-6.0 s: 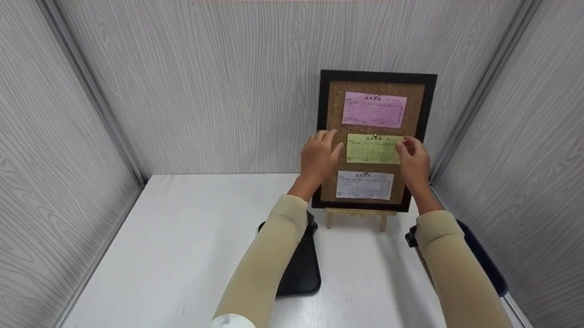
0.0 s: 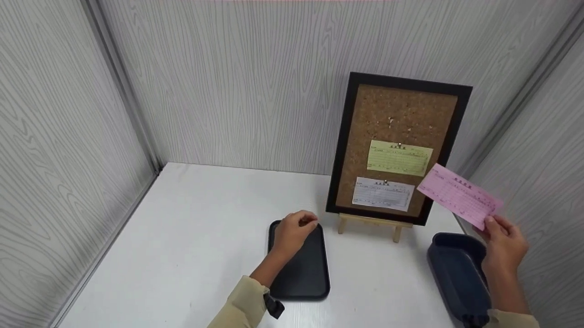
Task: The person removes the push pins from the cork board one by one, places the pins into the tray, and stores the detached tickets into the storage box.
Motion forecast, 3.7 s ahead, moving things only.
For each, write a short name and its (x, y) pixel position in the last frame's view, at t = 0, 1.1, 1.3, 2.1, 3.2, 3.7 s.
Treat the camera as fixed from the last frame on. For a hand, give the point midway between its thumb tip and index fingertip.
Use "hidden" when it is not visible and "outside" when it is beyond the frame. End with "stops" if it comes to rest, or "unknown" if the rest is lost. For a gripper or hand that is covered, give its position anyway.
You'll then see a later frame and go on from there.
pink paper ticket: hidden (480, 267) (478, 270) (468, 277) (451, 266) (451, 266)

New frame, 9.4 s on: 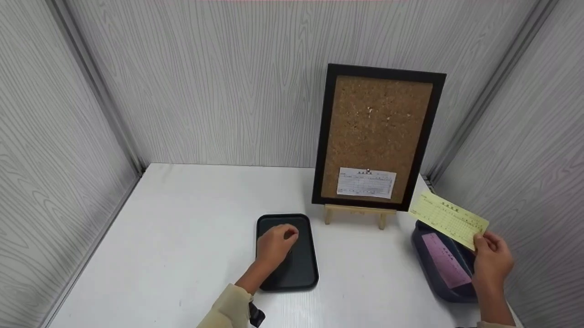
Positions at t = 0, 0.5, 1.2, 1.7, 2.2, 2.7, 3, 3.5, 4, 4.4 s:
yellow paper ticket: (449, 220) (462, 245) (451, 254) (450, 261) stops
left hand: (295, 229) (284, 245) (281, 249) (282, 245) (293, 221) (327, 191) (344, 182) (355, 170) (360, 166) (363, 164)
right hand: (473, 228) (486, 254) (471, 255) (479, 259) (455, 235) (414, 203) (402, 193) (393, 180) (389, 177) (387, 178)

